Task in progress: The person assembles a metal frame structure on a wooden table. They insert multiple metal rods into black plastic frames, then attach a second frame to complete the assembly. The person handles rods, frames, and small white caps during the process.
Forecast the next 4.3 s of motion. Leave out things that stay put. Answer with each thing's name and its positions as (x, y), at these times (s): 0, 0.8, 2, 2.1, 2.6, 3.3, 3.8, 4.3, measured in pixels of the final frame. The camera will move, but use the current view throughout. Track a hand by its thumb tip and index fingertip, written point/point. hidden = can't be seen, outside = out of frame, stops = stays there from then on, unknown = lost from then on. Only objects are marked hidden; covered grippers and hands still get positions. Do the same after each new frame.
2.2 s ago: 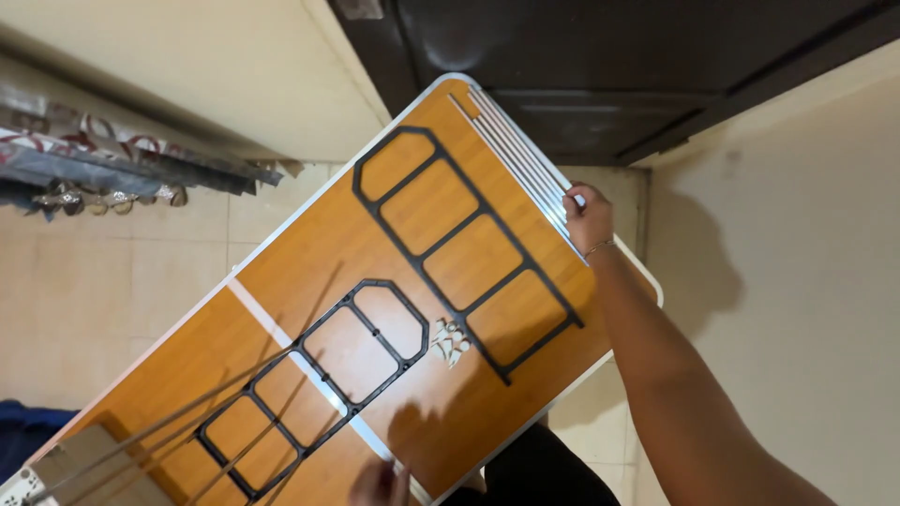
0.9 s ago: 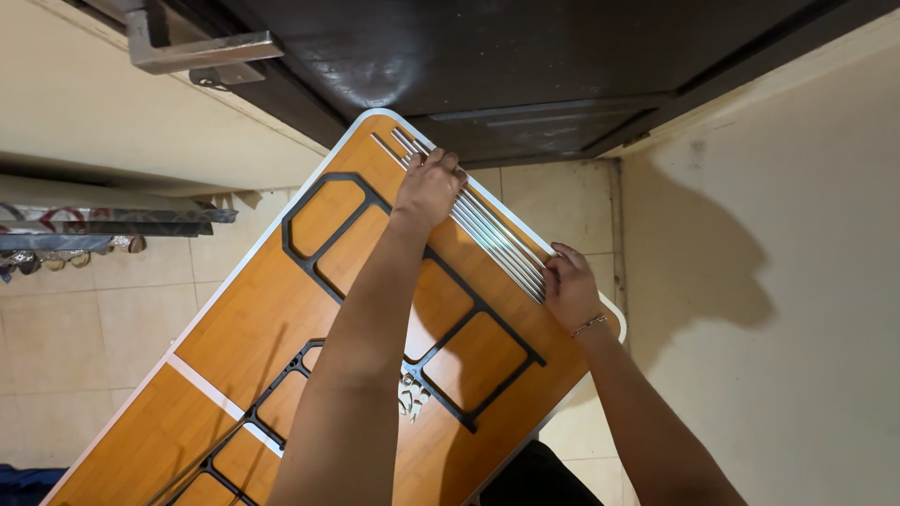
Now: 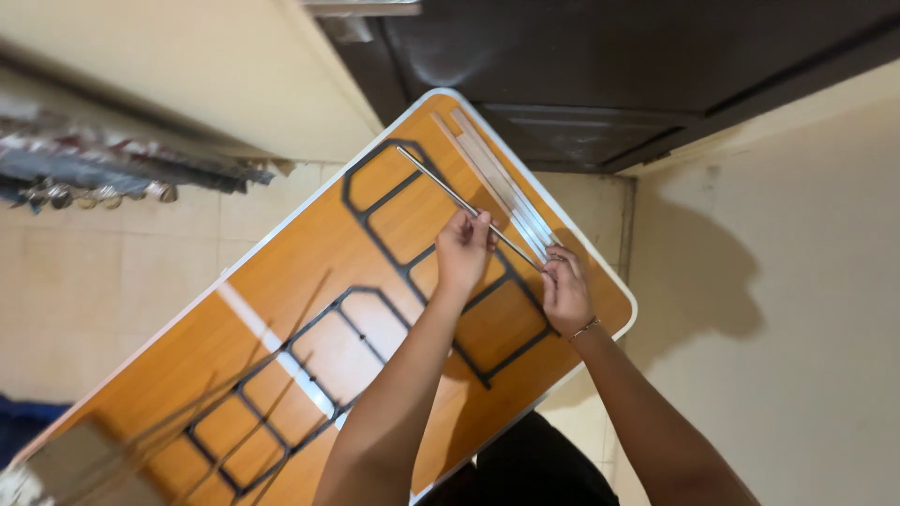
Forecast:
silver metal rod: (468, 208) outside (319, 364) (321, 364) (273, 438) (291, 432) (286, 422) (298, 393)
left hand: (489, 212)/(490, 222) outside (266, 452)/(257, 458) (265, 453)/(254, 458) (259, 464)/(251, 467) (285, 448)/(272, 452) (281, 435)/(272, 437) (332, 438)/(323, 441)
right hand: (547, 274)/(548, 269) (388, 461)/(381, 452) (352, 353)/(340, 356) (354, 352)/(344, 354) (397, 376)/(385, 336) (398, 375)/(383, 336) (400, 377)/(385, 339) (485, 289)/(487, 279)

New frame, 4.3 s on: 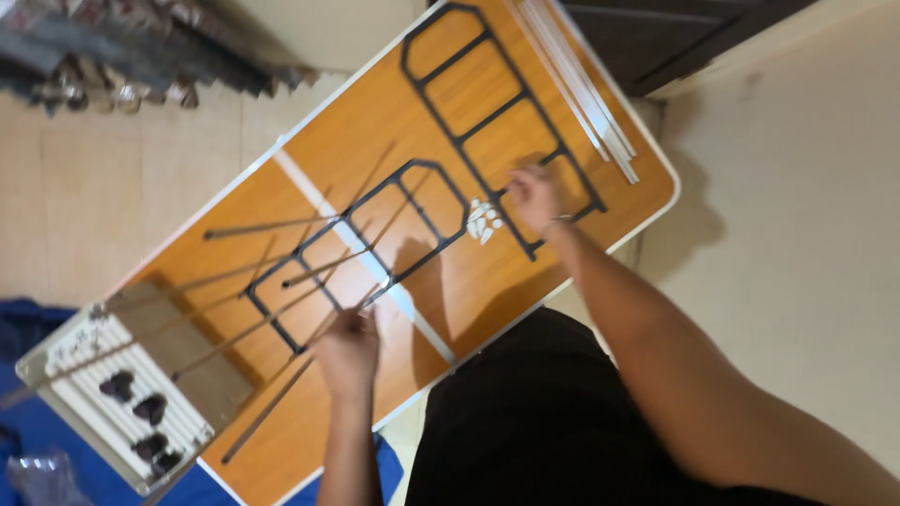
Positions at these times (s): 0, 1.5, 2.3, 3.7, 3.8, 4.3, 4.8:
silver metal rod: (561, 87) (570, 33) (410, 302) (323, 320) (326, 321) (375, 319) (381, 290)
left hand: (371, 305)/(361, 309) (531, 2)/(501, 13) (409, 311)/(397, 310) (340, 308)/(334, 307) (348, 307)/(342, 309) (398, 323)/(390, 301) (408, 308)/(383, 305)
right hand: (511, 187)/(513, 178) (603, 159)/(607, 158) (453, 243)/(453, 237) (455, 284)/(430, 241) (455, 285)/(430, 241) (454, 287)/(429, 243) (462, 273)/(438, 237)

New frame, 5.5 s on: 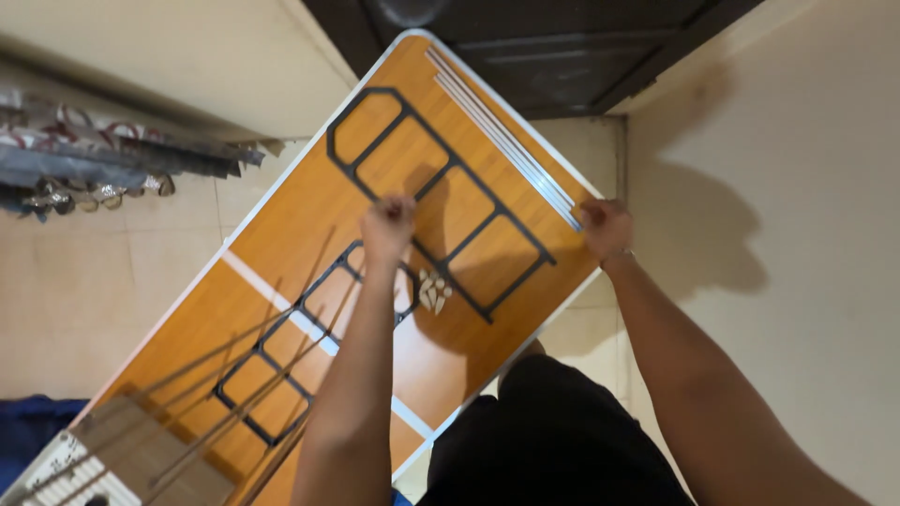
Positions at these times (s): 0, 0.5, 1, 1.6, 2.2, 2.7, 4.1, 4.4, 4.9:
silver metal rod: (509, 141) (507, 118) (507, 121) (469, 93) (343, 351) (337, 438) (294, 274) (306, 293) (312, 252)
left hand: (408, 197)/(410, 198) (455, 73)/(446, 82) (465, 65)/(448, 69) (435, 54)/(435, 72) (363, 327)/(354, 329) (350, 418)/(337, 420) (294, 274)/(286, 271) (307, 292)/(301, 295) (313, 248)/(301, 250)
right hand: (582, 210)/(584, 204) (580, 206)/(581, 201) (577, 202)/(579, 200) (559, 196)/(561, 192) (506, 249)/(500, 229) (459, 333)/(455, 302) (449, 290)/(425, 235) stops

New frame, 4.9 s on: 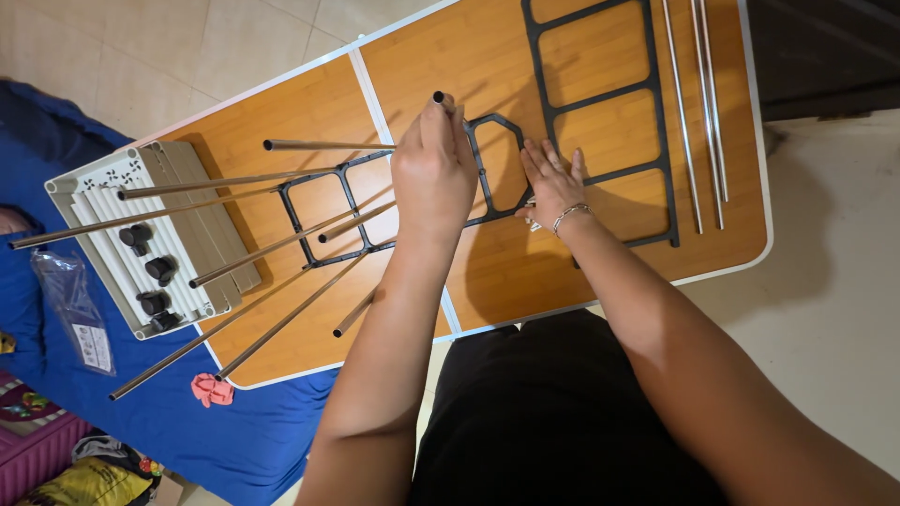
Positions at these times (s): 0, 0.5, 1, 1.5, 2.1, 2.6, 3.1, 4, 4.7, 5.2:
silver metal rod: (682, 117) (682, 117) (682, 117) (682, 117) (711, 72) (709, 72) (622, 123) (481, 239) (442, 265) (451, 258)
left hand: (457, 108)/(445, 104) (452, 113)/(442, 112) (493, 263)/(482, 255) (547, 182)/(541, 177) (660, 22)/(643, 16) (682, 28)/(660, 26) (626, 130)/(618, 111) (479, 249)/(472, 236) (466, 225)/(455, 217) (461, 218)/(453, 217)
right hand: (520, 218)/(525, 152) (522, 220)/(528, 153) (667, 189)/(671, 187) (700, 191)/(710, 187) (702, 198)/(705, 197) (702, 197)/(705, 196) (636, 190)/(642, 185) (512, 212)/(514, 188) (529, 220)/(522, 174) (525, 221)/(523, 179)

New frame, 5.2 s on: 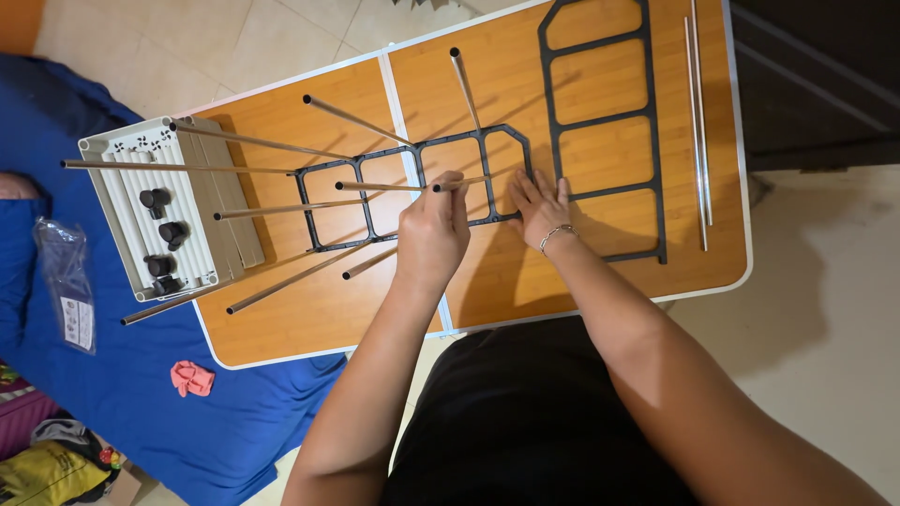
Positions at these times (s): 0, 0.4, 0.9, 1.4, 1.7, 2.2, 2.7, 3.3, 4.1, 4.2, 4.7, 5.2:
silver metal rod: (461, 183) (479, 183) (502, 187) (529, 149) stops
silver metal rod: (695, 134) (695, 134) (695, 134) (695, 134) (695, 134) (676, 108) (687, 99) (677, 92) (693, 79) (669, 148) (494, 256) (504, 233)
left hand: (462, 184)/(455, 181) (481, 183)/(474, 179) (494, 193)/(496, 180) (504, 253)/(498, 238) (549, 247)/(546, 246) (677, 108)/(669, 109) (687, 32)/(654, 36) (661, 41)/(639, 33) (732, 57)/(713, 63) (704, 123)/(688, 127) (505, 266)/(502, 255) (504, 239)/(500, 232)
right hand: (512, 223)/(513, 183) (517, 217)/(512, 190) (517, 219)/(513, 193) (614, 221)/(619, 208) (690, 205)/(694, 204) (683, 190)/(687, 187) (692, 193)/(697, 194) (696, 195)/(701, 191) (667, 183)/(674, 175) (641, 186)/(645, 179) (506, 232)/(512, 212) (520, 231)/(535, 208)

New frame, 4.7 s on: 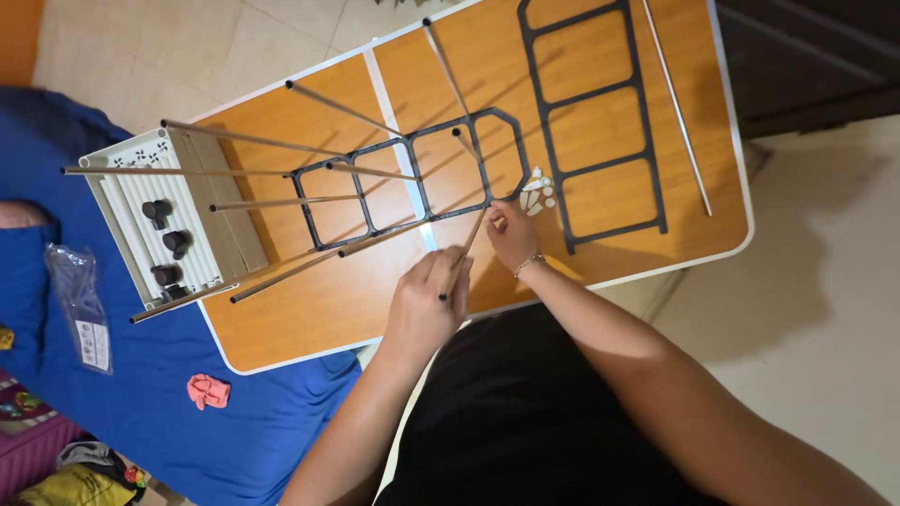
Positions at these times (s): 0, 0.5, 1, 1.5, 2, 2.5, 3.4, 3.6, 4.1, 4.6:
silver metal rod: (465, 250) (459, 231) (462, 215) (498, 223) (490, 230) (468, 204) stops
silver metal rod: (676, 105) (676, 105) (676, 105) (676, 105) (676, 105) (676, 105) (705, 32) outside outside (465, 245)
left hand: (467, 261)/(461, 251) (465, 234)/(459, 228) (464, 219)/(460, 215) (493, 246)/(502, 222) (494, 251)/(491, 229) (493, 241)/(472, 211) (606, 63)/(590, 75) (627, 25)/(604, 38) outside/(653, 2) (531, 228)/(520, 201)
right hand: (486, 223)/(489, 203) (501, 220)/(514, 195) (500, 223)/(511, 195) (502, 227)/(511, 196) (501, 218)/(511, 197) (534, 216)/(534, 196) (679, 185)/(696, 175) (678, 188)/(691, 178) (683, 184)/(690, 181) (556, 247)/(554, 232)

